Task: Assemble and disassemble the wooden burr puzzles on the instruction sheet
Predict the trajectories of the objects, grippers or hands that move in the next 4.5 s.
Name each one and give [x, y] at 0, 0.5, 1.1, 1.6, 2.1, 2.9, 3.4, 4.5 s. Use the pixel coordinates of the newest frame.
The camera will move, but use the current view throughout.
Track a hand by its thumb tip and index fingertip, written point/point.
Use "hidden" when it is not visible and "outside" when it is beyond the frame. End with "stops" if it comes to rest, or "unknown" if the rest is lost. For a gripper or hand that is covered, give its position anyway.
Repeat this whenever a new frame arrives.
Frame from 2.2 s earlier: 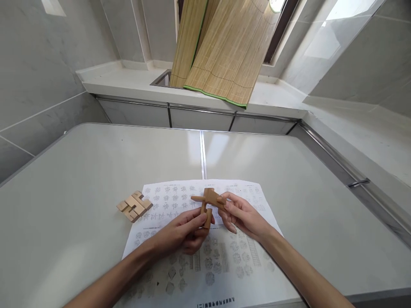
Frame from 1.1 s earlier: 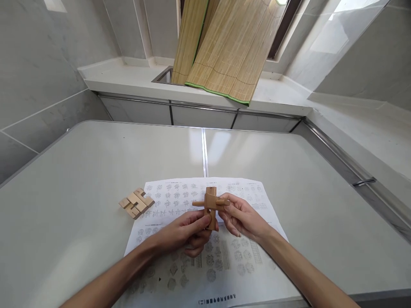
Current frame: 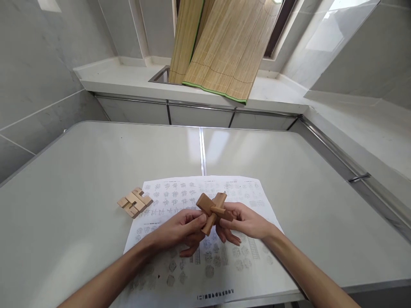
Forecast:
brown flat-slat wooden cross puzzle: [214, 210] [253, 168] [252, 172] stops
light notched-block wooden burr puzzle: [134, 202] [134, 202] [134, 202] [138, 207] [137, 201] [199, 212] [199, 212] [205, 214]
left hand: [208, 218]/[207, 237] [204, 213]/[200, 225] [209, 222]/[201, 229] [153, 209]/[139, 194] [153, 204]/[137, 188] [203, 231]/[199, 199] [196, 233]/[197, 203] [214, 236]/[206, 204]
right hand: [220, 219]/[212, 224] [252, 174]/[254, 176] [251, 175]/[251, 177] [239, 188]/[238, 189] [235, 192]/[232, 190] [214, 212]/[216, 208] [209, 225]/[211, 217] [217, 211]/[210, 205]

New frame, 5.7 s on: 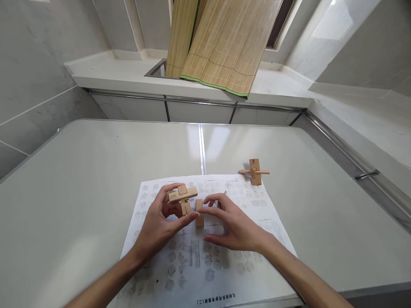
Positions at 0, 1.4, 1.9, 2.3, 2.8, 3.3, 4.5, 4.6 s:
light notched-block wooden burr puzzle: [185, 198] [202, 214] [202, 213] [201, 217] [200, 217] [201, 217] [207, 216] [205, 215]
left hand: [197, 212]/[184, 188] [215, 236]/[204, 208] [209, 219]/[205, 209] [200, 204]/[201, 211] [198, 203]/[199, 212] [201, 202]/[200, 214] [217, 237]/[209, 207] [215, 236]/[208, 205]
right hand: [207, 238]/[197, 211] [214, 220]/[210, 215] [215, 218]/[209, 219] [213, 221]/[206, 227] [212, 221]/[202, 223] [212, 221]/[203, 225] [211, 226]/[208, 201] [213, 223]/[208, 207]

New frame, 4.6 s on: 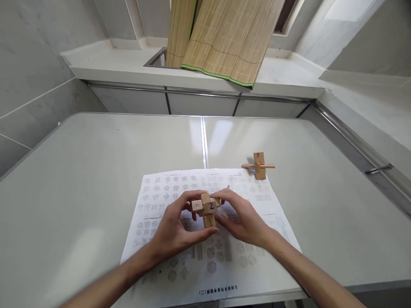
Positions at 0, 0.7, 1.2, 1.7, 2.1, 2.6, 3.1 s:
light notched-block wooden burr puzzle: [207, 209] [232, 176] [238, 171] [238, 169] [234, 168] stops
left hand: [217, 230]/[210, 199] [205, 214]/[202, 189] [204, 211]/[205, 201] [203, 208]/[205, 206] [161, 182]/[163, 182] [129, 182]/[135, 180] [124, 216]/[129, 204]
right hand: [215, 216]/[210, 200] [236, 178]/[239, 190] [242, 174]/[244, 177] [239, 173]/[234, 181] [216, 201]/[217, 208] [242, 238]/[241, 239] [244, 238]/[240, 238]

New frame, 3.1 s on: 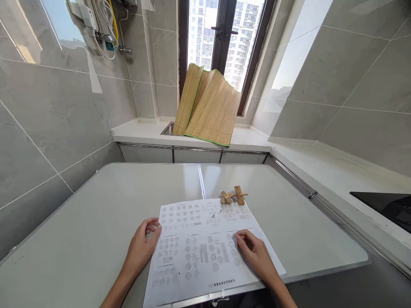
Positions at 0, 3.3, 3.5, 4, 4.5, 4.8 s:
brown flat-slat wooden cross puzzle: [240, 195] [237, 186] [220, 193] [201, 200] [199, 199] [203, 202]
left hand: [163, 225]/[160, 222] [162, 226]/[160, 228] [185, 208]/[185, 208] [198, 199]/[206, 197] [202, 203]/[199, 192] [209, 213]/[203, 194]
right hand: [238, 235]/[237, 243] [236, 191]/[234, 201] [220, 198]/[222, 214] [203, 205]/[202, 218] [209, 200]/[206, 202] [211, 197]/[209, 202]

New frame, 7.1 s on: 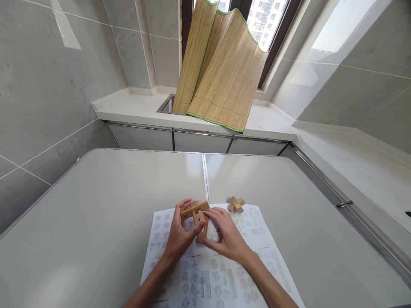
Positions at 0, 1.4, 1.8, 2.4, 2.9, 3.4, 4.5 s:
brown flat-slat wooden cross puzzle: [199, 216] [212, 228] [213, 232] [212, 235] [214, 238] [206, 230] [206, 229]
left hand: [203, 219]/[191, 201] [202, 227]/[222, 222] [205, 230]/[223, 225] [207, 232]/[223, 226] [212, 239]/[223, 238] [199, 217]/[196, 229] [199, 216]/[200, 215]
right hand: [203, 239]/[203, 213] [219, 218]/[216, 219] [219, 220]/[215, 220] [219, 221]/[216, 219] [226, 211]/[224, 212] [226, 209]/[220, 214] [214, 217]/[210, 214]

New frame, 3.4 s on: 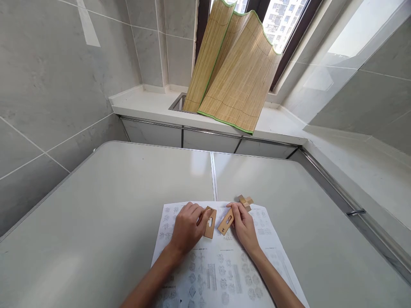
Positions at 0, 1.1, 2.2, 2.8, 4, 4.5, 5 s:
brown flat-slat wooden cross puzzle: [215, 222] [214, 223] [222, 226] [200, 207] [167, 206] stops
left hand: [207, 210]/[203, 222] [206, 210]/[207, 209] [224, 241]/[229, 211] [200, 212]/[207, 200] [210, 225]/[216, 230] stops
right hand: [234, 205]/[227, 209] [222, 212]/[218, 209] [226, 208]/[222, 208] stops

